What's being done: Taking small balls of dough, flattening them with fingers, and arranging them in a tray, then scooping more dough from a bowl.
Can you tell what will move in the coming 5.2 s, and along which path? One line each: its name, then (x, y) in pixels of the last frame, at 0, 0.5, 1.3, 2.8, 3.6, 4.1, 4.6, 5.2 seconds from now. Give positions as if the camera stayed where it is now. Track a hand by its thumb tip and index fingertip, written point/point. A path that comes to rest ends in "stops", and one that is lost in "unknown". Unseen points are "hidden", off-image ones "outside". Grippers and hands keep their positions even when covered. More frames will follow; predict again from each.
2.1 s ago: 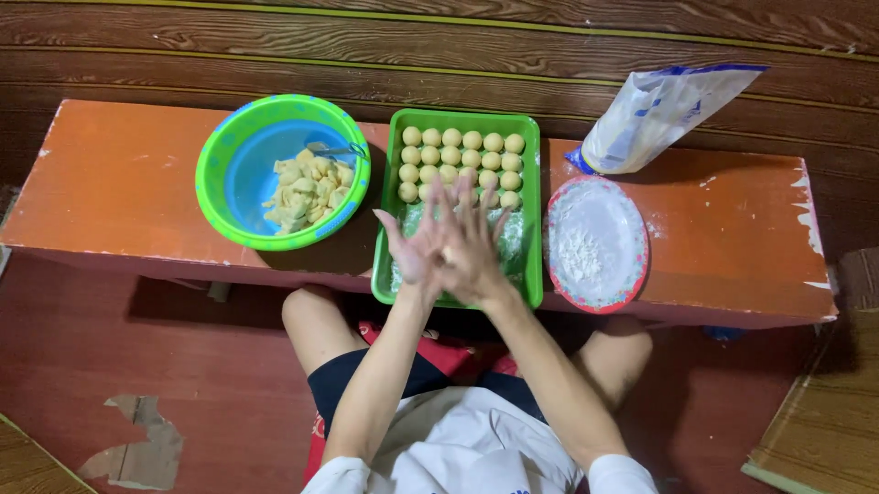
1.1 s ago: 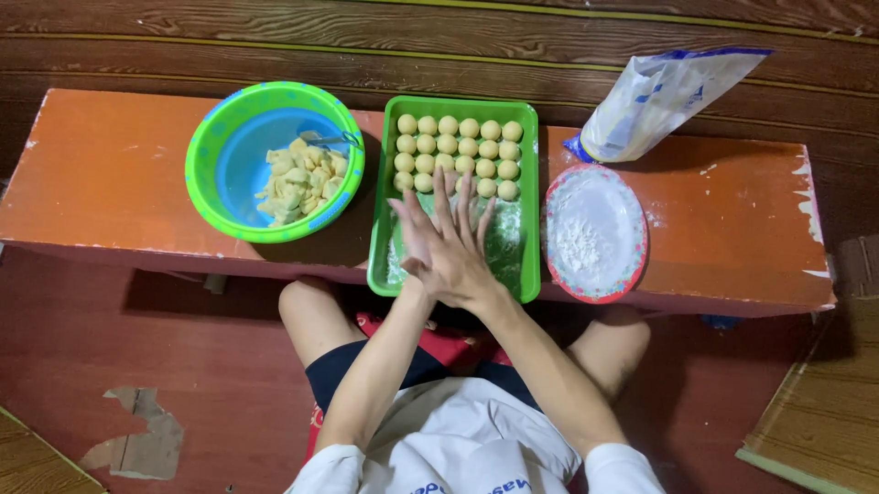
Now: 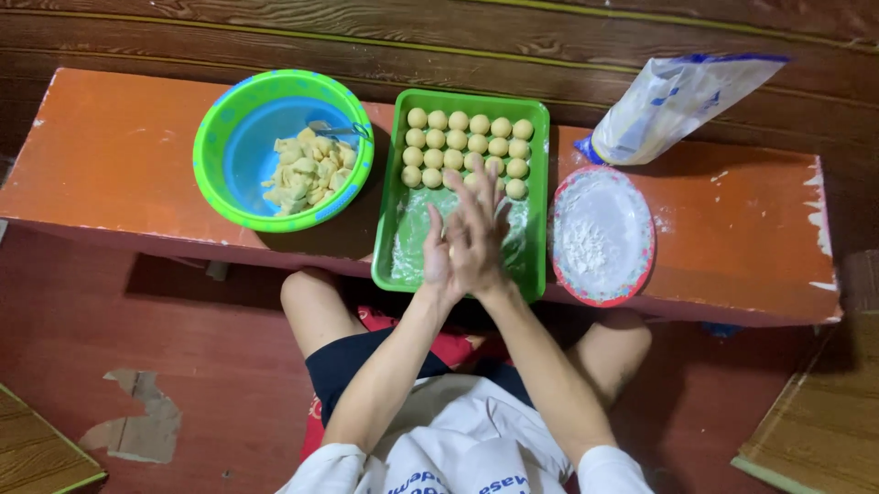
smooth round dough ball: hidden (440, 236) (460, 223) (452, 227) stops
left hand: (420, 205)/(460, 187) (374, 192)/(436, 157) (454, 228)/(458, 212) (451, 227)/(455, 215) (447, 226)/(446, 215) (450, 226)/(450, 217) (447, 220)/(449, 213) (442, 218)/(452, 212)
right hand: (448, 212)/(442, 170) (434, 255)/(443, 219) (450, 241)/(463, 207) (447, 243)/(454, 212) (445, 245)/(455, 214) (448, 243)/(457, 215) (447, 244)/(464, 206) (444, 243)/(450, 214)

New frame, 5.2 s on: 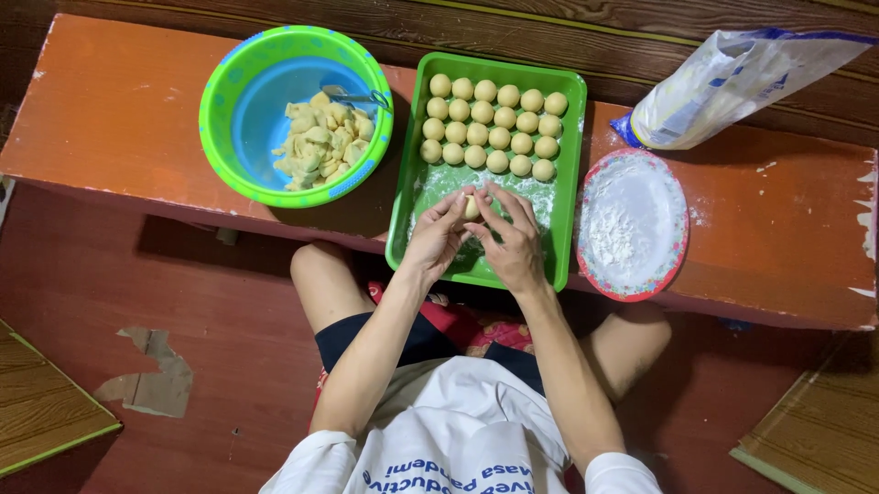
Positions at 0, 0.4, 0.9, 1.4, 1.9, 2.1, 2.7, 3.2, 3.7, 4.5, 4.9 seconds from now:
smooth round dough ball: (471, 207) (477, 210) (478, 208) (481, 209) (462, 184) (435, 171) (431, 172) (429, 171) (428, 171) (421, 178) hidden
left hand: (463, 195)/(473, 188) (467, 203)/(475, 192) (465, 204)/(467, 187) (467, 203)/(471, 193) (412, 190)/(406, 174) (405, 189)/(401, 177) (409, 190)/(408, 179) (411, 192)/(411, 181) (413, 193)/(414, 182) (395, 183)/(394, 169) (334, 178)/(311, 128)
right hand: (463, 223)/(472, 192) (465, 222)/(478, 191) (470, 222)/(490, 188) (462, 223)/(480, 192) (450, 191)/(457, 171) (431, 186)/(435, 158) (423, 186)/(446, 168) (427, 186)/(443, 171) (427, 186)/(441, 171) (430, 158)/(436, 140) (377, 116)/(365, 103)

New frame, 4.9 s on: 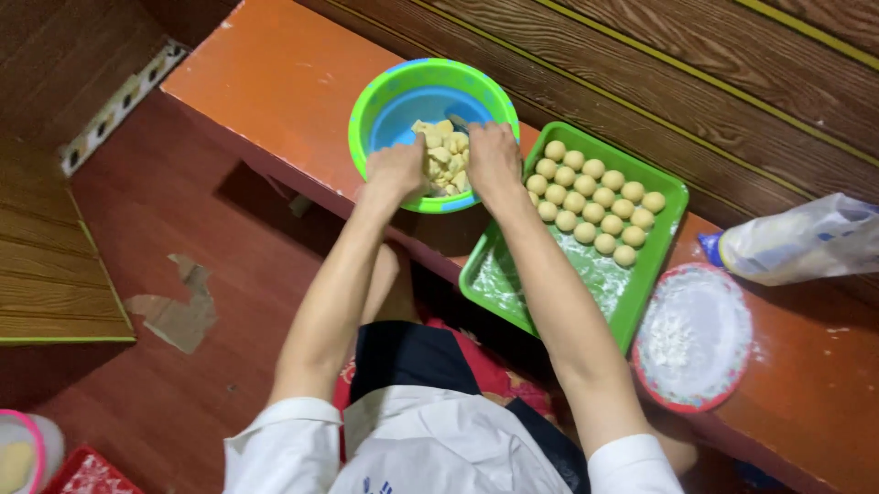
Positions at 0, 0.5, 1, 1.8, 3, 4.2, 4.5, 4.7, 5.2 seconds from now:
blue plastic spatula: (461, 123) (461, 116) (471, 138) (461, 143) (476, 149) (456, 134) (464, 145) (459, 132) (458, 140)
left hand: (420, 182)/(418, 136) (419, 168)/(415, 129) (411, 154)/(437, 127) (436, 143)/(426, 126) (427, 165)/(435, 133) (435, 137)/(433, 134) stops
right hand: (479, 146)/(474, 132) (475, 142)/(475, 121) (491, 168)/(492, 154) (473, 164)/(474, 150) (491, 177)/(490, 161) (466, 155)/(468, 137) (477, 177)/(480, 160) (466, 162)/(469, 146) (467, 165)/(469, 151)

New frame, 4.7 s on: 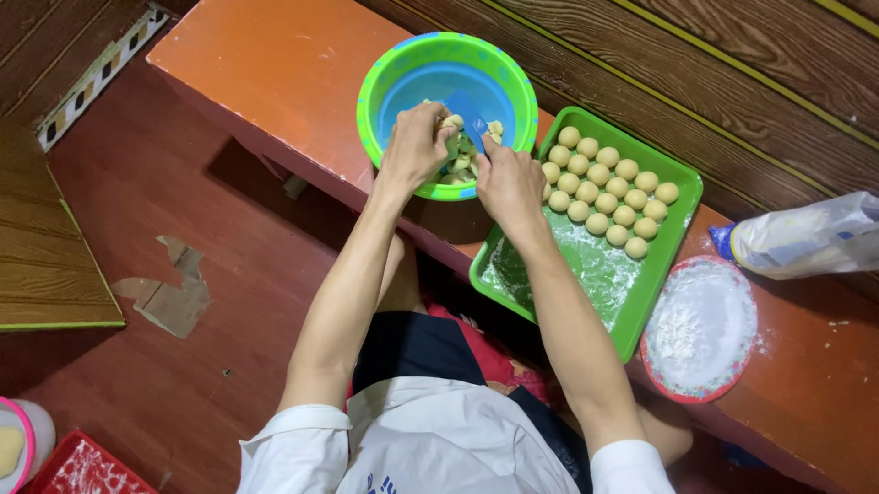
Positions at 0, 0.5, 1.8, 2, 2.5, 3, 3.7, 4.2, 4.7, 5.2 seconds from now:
blue plastic spatula: (477, 126) (474, 135) (471, 143) (467, 144) (455, 162) (479, 112) (481, 127) stops
left hand: (450, 128)/(448, 127) (447, 126)/(443, 123) (449, 124)/(451, 122) (447, 122)/(449, 121) (444, 105)/(447, 104) (438, 128)/(444, 90) (471, 140)/(479, 103) (463, 134)/(460, 137) (444, 124)/(466, 119) (473, 137)/(457, 153)
right hand: (482, 158)/(485, 142) (482, 162)/(484, 147) (477, 166)/(479, 153) (473, 171)/(475, 159) (461, 182)/(458, 170) (486, 138)/(487, 93) (473, 139)/(465, 130) (479, 130)/(467, 149) (478, 140)/(468, 142) (474, 151)/(469, 134)

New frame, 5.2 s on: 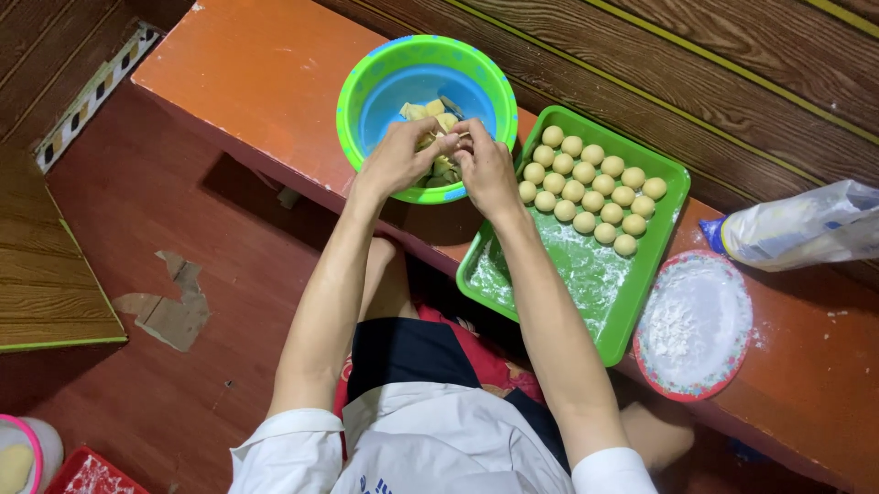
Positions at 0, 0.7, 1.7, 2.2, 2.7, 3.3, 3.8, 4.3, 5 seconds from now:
irregular dough lump: (446, 136) (441, 141) (561, 217) (622, 255) (630, 260) (599, 269) (600, 276) (589, 263) (573, 244)
left hand: (453, 138)/(440, 155) (427, 128)/(441, 125) (574, 200)/(564, 251) (574, 221)/(622, 239) (601, 248)/(619, 264) (599, 284)/(620, 234) (618, 301)/(631, 247) (577, 244)/(590, 249) (579, 240)/(590, 249)
right hand: (457, 152)/(451, 135) (450, 143)/(448, 138) (627, 261)/(624, 236) (605, 266)/(641, 239) (624, 268)/(637, 245) (647, 279)/(594, 252) (612, 272)/(596, 257) (620, 269)/(614, 259) (623, 269)/(616, 259)

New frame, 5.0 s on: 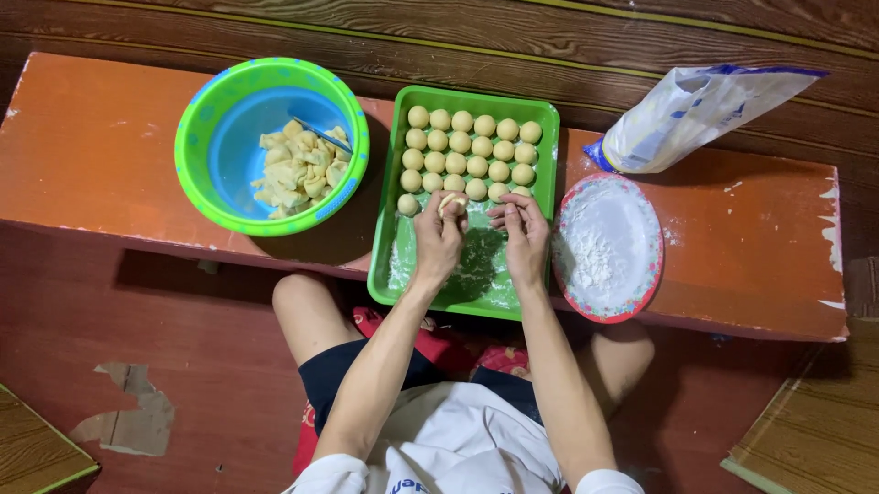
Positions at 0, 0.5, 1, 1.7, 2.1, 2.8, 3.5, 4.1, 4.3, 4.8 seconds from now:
irregular dough lump: (452, 203) (434, 199) (440, 201) (454, 195) (451, 206) (495, 219) (517, 208) (510, 213) (508, 203) (502, 210)
left hand: (454, 198)/(470, 201) (432, 189)/(435, 177) (445, 190)/(461, 196) (468, 202)/(461, 177) (436, 188)/(459, 209) (504, 243)/(507, 214) (466, 199)/(481, 185) (469, 199)/(480, 190) (472, 200)/(483, 193) (479, 205)/(494, 199)
right hand: (510, 206)/(501, 199) (503, 208)/(494, 202) (501, 211)/(492, 205) (498, 212)/(489, 204) (498, 211)/(490, 201) (513, 201)/(487, 200) (499, 206)/(503, 210) (509, 208)/(502, 198) (488, 223)/(507, 183) (507, 207)/(493, 206)

